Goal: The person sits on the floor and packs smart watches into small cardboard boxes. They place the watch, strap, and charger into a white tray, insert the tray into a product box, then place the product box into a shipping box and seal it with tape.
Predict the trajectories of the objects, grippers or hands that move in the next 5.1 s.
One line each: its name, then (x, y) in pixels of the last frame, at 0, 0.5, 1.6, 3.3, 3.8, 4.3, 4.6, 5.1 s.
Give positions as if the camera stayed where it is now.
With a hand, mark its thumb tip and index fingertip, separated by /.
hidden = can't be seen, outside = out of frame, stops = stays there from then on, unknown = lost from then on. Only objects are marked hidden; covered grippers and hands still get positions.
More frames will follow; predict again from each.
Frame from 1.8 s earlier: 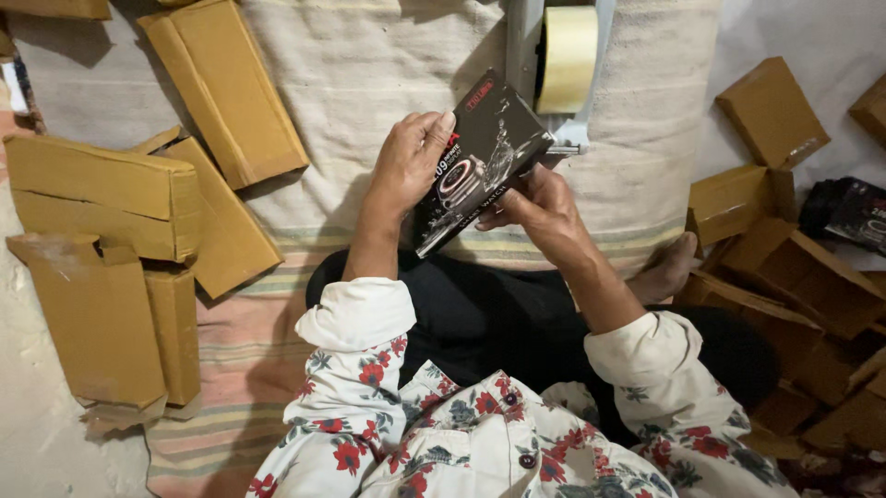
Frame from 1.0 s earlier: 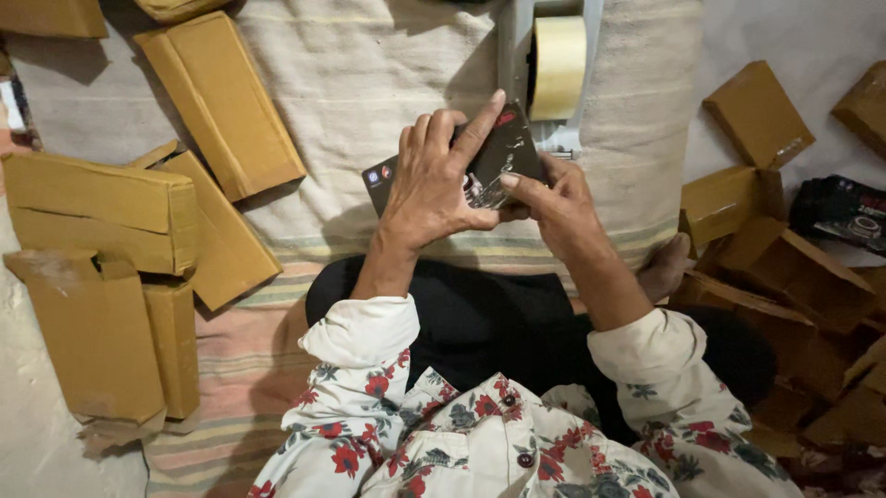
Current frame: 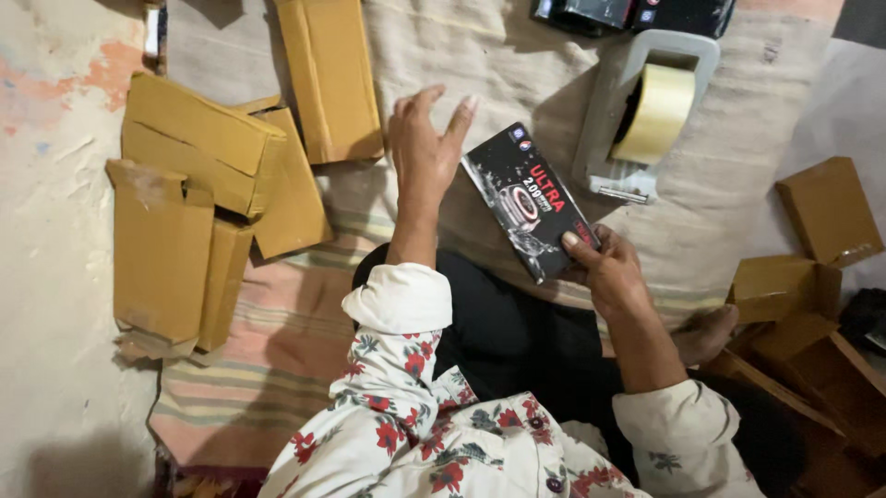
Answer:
brown cardboard box with taped flap: hidden hidden hidden (449, 103) (557, 303) (543, 324) (533, 325) (533, 329)
flat brown cardboard box: (332, 76) (337, 72) (299, 127) (157, 229) stops
left hand: (474, 101)/(441, 90) (396, 92)/(302, 48) (343, 160)/(243, 124) (400, 200)/(386, 180) (477, 365)/(472, 324) (513, 280)/(503, 260) (517, 290)/(523, 268) (502, 294)/(520, 266)
right hand: (566, 232)/(569, 230) (557, 273)/(593, 248) (552, 236)/(552, 211) (560, 242)/(564, 202) (621, 242)/(613, 257) (583, 281)/(563, 269) (548, 295)/(546, 263) (548, 299)/(534, 263)

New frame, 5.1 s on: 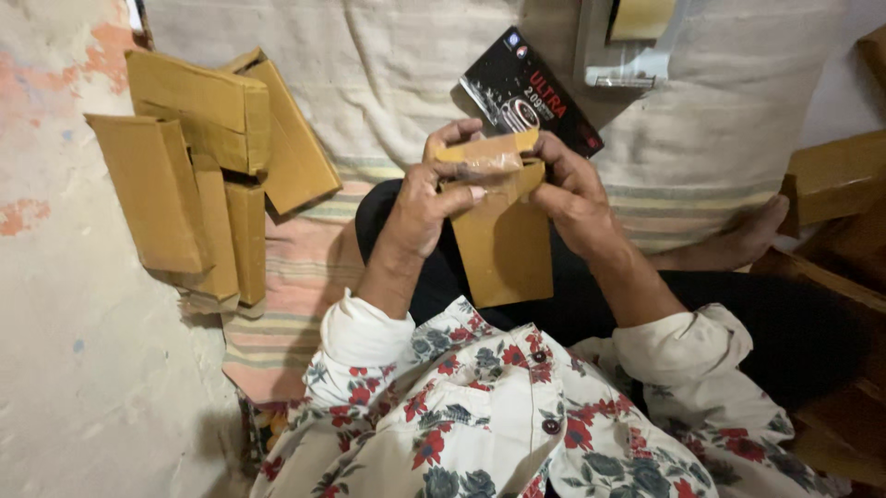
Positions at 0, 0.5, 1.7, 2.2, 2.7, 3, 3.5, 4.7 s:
black ULTRA smart watch box: (530, 97) (530, 97) (530, 97) (530, 97) (530, 97) (530, 97) (529, 86) (505, 99)
brown cardboard box with taped flap: (498, 224) (503, 223) (514, 234) (505, 221) (515, 224) (531, 237) (477, 206) (458, 255)
left hand: (474, 194)/(491, 159) (486, 197)/(499, 187) (487, 203)/(466, 183) (449, 175)/(449, 149) (477, 193)/(483, 131) (489, 200)/(497, 153) (395, 164)/(408, 110) (412, 145)/(430, 160)
right hand: (530, 193)/(509, 154) (530, 189)/(512, 149) (528, 229)/(499, 142) (539, 214)/(535, 118) (545, 147)/(545, 134) (559, 188)/(558, 152) (528, 135)/(539, 101) (540, 105)/(549, 6)

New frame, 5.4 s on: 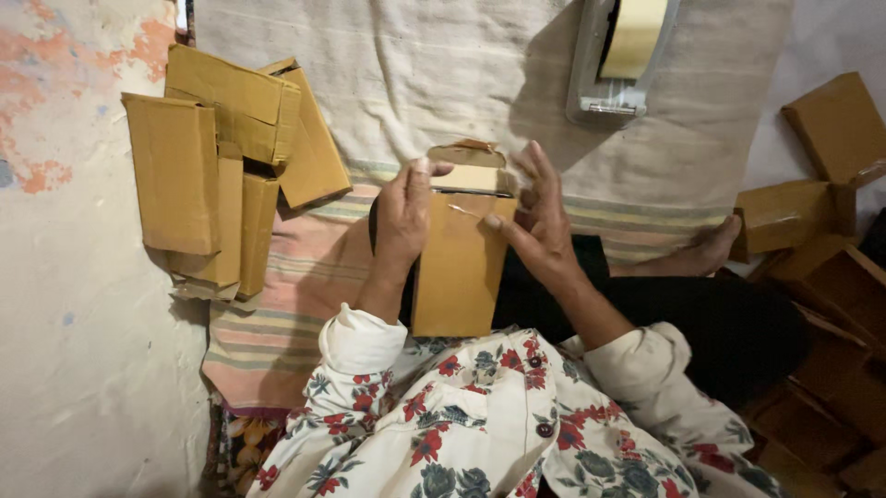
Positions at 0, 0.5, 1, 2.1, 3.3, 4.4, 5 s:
brown cardboard box with taped flap: (462, 255) (468, 268) (479, 291) (491, 296) (546, 215) (507, 228) (505, 164)
strip of clear tape: hidden hidden hidden hidden hidden (594, 146) (609, 257)
left hand: (419, 165)/(443, 168) (459, 186)/(440, 150) (484, 269)/(498, 235) (508, 269)/(495, 257) (604, 178)/(596, 172) (554, 195)/(534, 158) (526, 159)/(470, 127)
right hand: (490, 218)/(514, 159) (502, 208)/(501, 213) (515, 253)/(518, 222) (507, 261)/(517, 225) (626, 72)/(634, 85) (591, 153)/(593, 168) (613, 185)/(617, 215)

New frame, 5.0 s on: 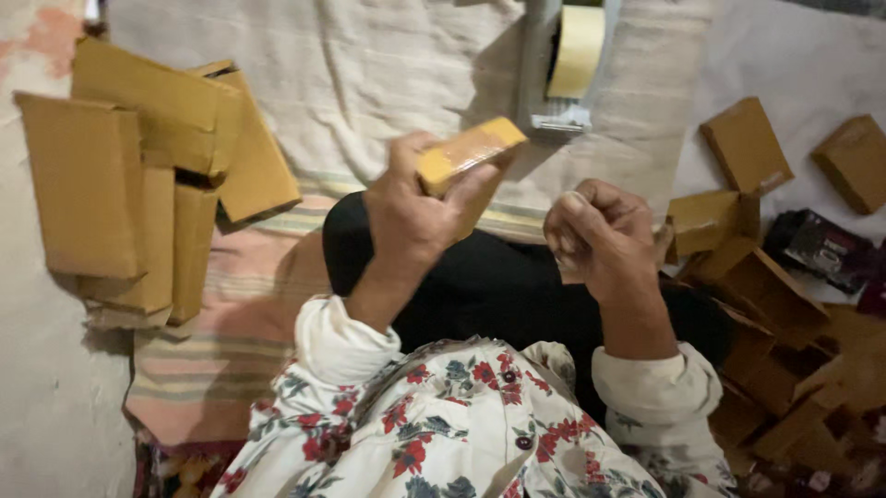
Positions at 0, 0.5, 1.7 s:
brown cardboard box with taped flap: (468, 177) (483, 197) (464, 212)
strip of clear tape: (569, 266) (492, 197) (458, 203)
left hand: (487, 172)/(431, 140) (493, 213)/(446, 172) (459, 242)/(498, 174)
right hand: (569, 196)/(573, 225) (505, 204)/(522, 229) (479, 237)/(497, 231)

